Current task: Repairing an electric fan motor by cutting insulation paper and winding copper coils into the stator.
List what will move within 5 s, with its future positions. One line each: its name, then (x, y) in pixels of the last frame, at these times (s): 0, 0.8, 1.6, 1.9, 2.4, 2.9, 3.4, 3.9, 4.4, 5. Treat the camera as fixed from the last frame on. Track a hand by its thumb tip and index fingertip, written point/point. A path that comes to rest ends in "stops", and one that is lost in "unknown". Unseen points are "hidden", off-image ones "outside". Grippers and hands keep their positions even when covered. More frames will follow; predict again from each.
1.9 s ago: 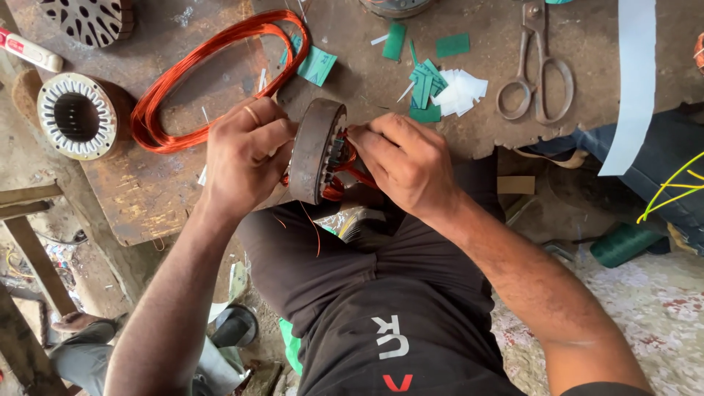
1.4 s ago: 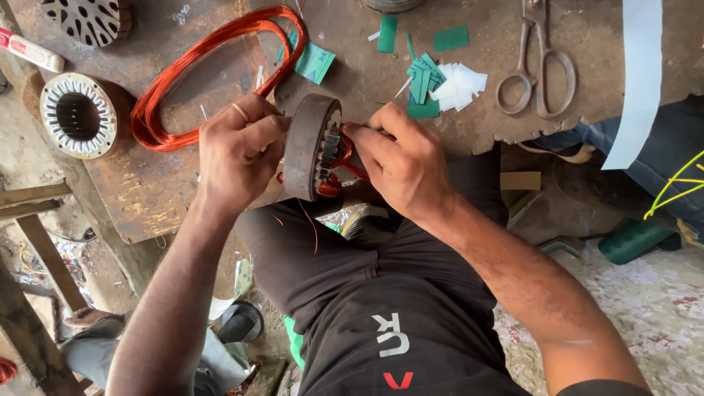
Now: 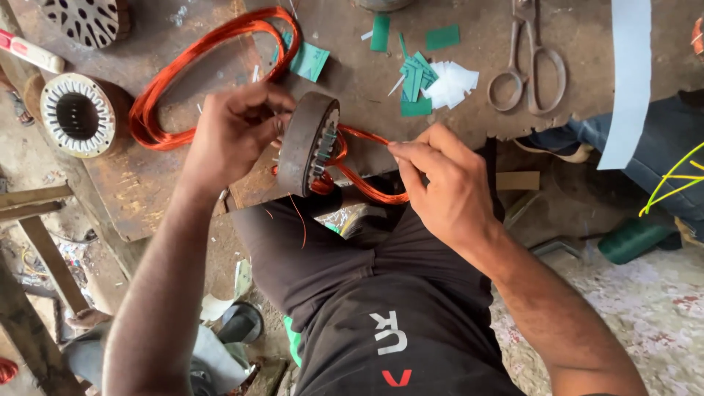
grey steel stator ring with copper windings: (307, 144) (308, 151) (303, 146) (303, 146) (297, 146) (299, 148) (296, 143) (291, 153) (304, 151) (311, 150)
small copper wire coil: (372, 165) (344, 143) (354, 151) (369, 168) (369, 166) (373, 166) (374, 139) (353, 126) (340, 161) (344, 144)
left hand: (289, 119)/(294, 107) (289, 144)/(294, 130) (284, 123)/(291, 116) (304, 122)/(322, 92) (330, 144)/(323, 106) (332, 142)/(324, 102) (329, 125)/(310, 89) (321, 140)/(309, 102) (331, 144)/(328, 105) (293, 146)/(309, 89)
right hand: (396, 156)/(394, 145) (345, 180)/(341, 172) (361, 191)/(350, 175) (410, 201)/(396, 180) (415, 192)/(402, 184) (424, 180)/(409, 184) (414, 200)/(387, 167) (415, 124)/(388, 92) (364, 192)/(345, 189) (341, 180)/(337, 167)

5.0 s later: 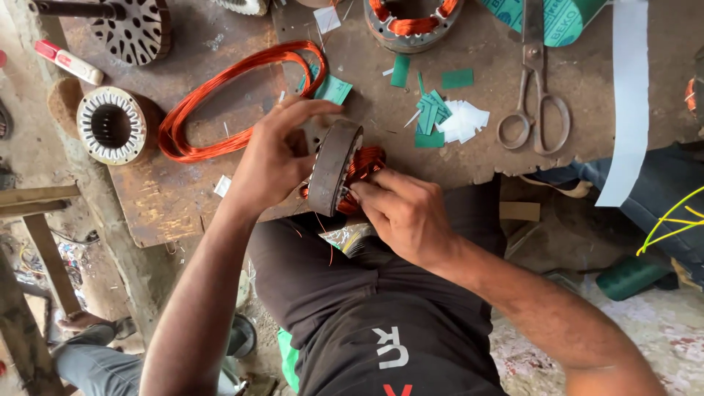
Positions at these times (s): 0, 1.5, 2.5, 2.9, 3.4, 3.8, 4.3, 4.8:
small copper wire coil: (366, 164) (366, 154) (361, 147) (361, 149) (358, 149) (350, 150) (351, 149) (350, 156)
left hand: (317, 162)/(337, 110) (319, 178)/(333, 171) (326, 176)/(328, 170) (310, 177)/(327, 168) (314, 174)/(320, 165) (306, 177)/(314, 168) (314, 179)/(310, 174) (312, 176)/(312, 171)

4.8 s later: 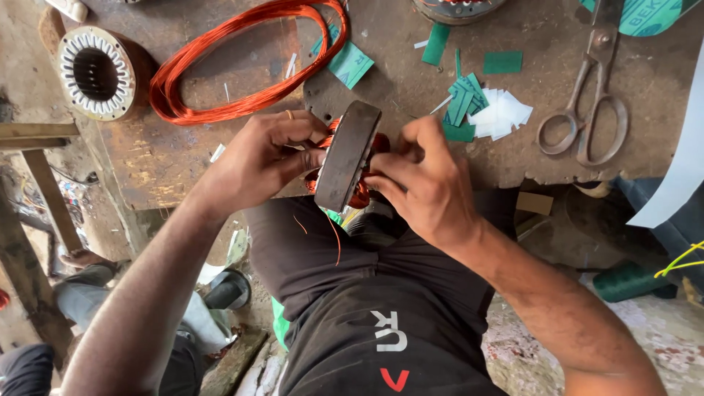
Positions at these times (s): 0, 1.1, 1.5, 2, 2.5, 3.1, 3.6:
grey steel stator ring with copper windings: (348, 156) (341, 162) (344, 157) (361, 169) stops
small copper wire coil: (377, 146) (376, 159) (374, 166) (393, 175) stops
small white insulation paper piece: hidden hidden hidden (480, 160) (416, 256) (411, 283) (379, 179)
left hand: (327, 158)/(328, 152) (326, 151)/(366, 110) (328, 151)/(363, 92) (293, 114)/(276, 84) (399, 252)/(405, 235) (402, 287)/(402, 279) (280, 167)/(277, 162)
right hand: (363, 183)/(377, 164) (377, 188)/(363, 184) (467, 177)/(456, 168) (466, 195)/(488, 173) (426, 264)/(432, 244) (415, 291)/(424, 280) (390, 191)/(392, 177)

